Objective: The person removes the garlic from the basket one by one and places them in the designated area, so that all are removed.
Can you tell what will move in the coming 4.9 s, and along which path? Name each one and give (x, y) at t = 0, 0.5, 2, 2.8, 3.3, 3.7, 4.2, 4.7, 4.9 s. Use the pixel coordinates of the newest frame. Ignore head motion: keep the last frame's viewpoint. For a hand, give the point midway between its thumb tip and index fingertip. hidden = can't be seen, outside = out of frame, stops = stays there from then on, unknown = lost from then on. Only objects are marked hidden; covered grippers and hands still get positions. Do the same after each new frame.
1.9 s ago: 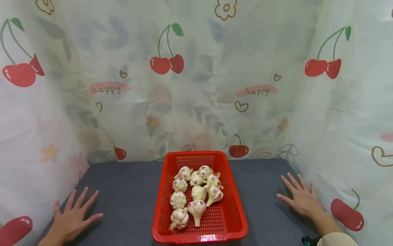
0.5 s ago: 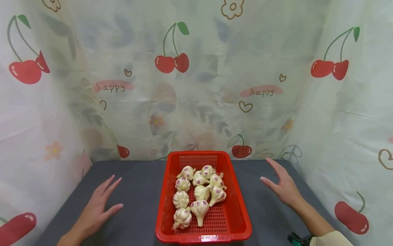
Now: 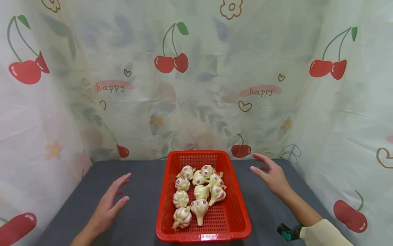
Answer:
white garlic bulb: (201, 193) (201, 193) (201, 193) (201, 193) (200, 193) (200, 193) (203, 187) (209, 181) (212, 176)
left hand: (133, 183) (144, 180) (166, 185) (169, 188) stops
right hand: (250, 160) (240, 157) (202, 168) (196, 188) (199, 191) (199, 189) (201, 182) (206, 176) (210, 173)

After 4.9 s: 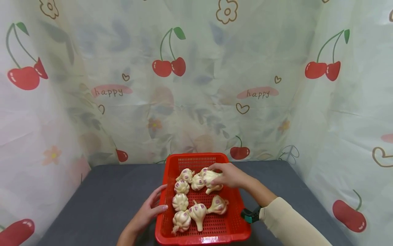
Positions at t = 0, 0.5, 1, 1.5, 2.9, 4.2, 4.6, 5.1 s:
white garlic bulb: (211, 178) (222, 167) (234, 162) (240, 165) (241, 169) stops
right hand: (209, 175) (220, 164) (233, 160) (239, 162) (242, 167) (242, 174) (244, 172) (245, 172)

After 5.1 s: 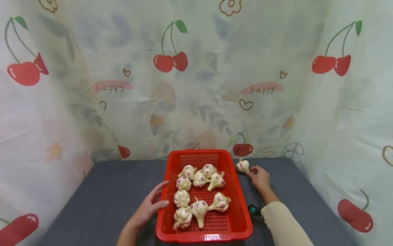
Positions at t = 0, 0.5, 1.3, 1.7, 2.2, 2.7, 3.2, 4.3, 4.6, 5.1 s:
white garlic bulb: (217, 180) (217, 180) (217, 180) (217, 180) (217, 180) (217, 180) (214, 182) (212, 189) (211, 184) (214, 174)
right hand: (247, 170) (249, 162) (233, 149) (223, 146) (213, 151) (208, 165) (206, 174) (207, 184) (207, 179) (210, 169)

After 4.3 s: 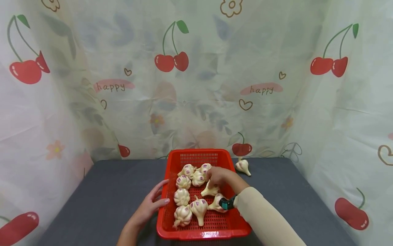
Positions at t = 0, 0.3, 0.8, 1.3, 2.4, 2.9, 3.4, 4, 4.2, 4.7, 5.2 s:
white garlic bulb: (212, 188) (211, 183) (213, 173) (222, 161) (243, 155) (249, 164) (258, 171) (262, 172) (261, 170) stops
right hand: (207, 183) (207, 177) (210, 168) (219, 157) (240, 153) (246, 161) (254, 168) (260, 169) (260, 167) stops

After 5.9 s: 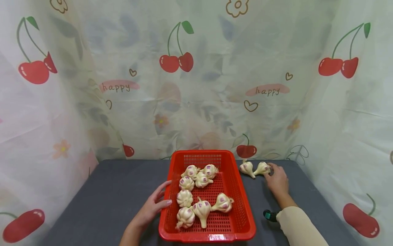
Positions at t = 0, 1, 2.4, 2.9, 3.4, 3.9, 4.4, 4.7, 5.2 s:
white garlic bulb: (210, 171) (210, 171) (210, 171) (209, 172) (212, 175) (214, 177) (214, 172) (217, 168) (227, 163)
right hand: (265, 166) (245, 151) (209, 158) (204, 169) (209, 175) (211, 175) (213, 168) (215, 163) (225, 156)

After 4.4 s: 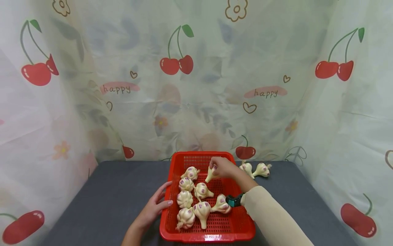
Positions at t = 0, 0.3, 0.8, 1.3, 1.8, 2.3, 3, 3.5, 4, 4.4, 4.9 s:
white garlic bulb: (214, 172) (217, 168) (226, 164) (241, 158) (255, 162) (267, 170) (279, 182) (283, 180) (285, 177) (282, 174) (281, 171)
right hand: (213, 169) (215, 164) (224, 157) (238, 153) (253, 158) (265, 165) (277, 177) (282, 177) (283, 177) (281, 179) (283, 175)

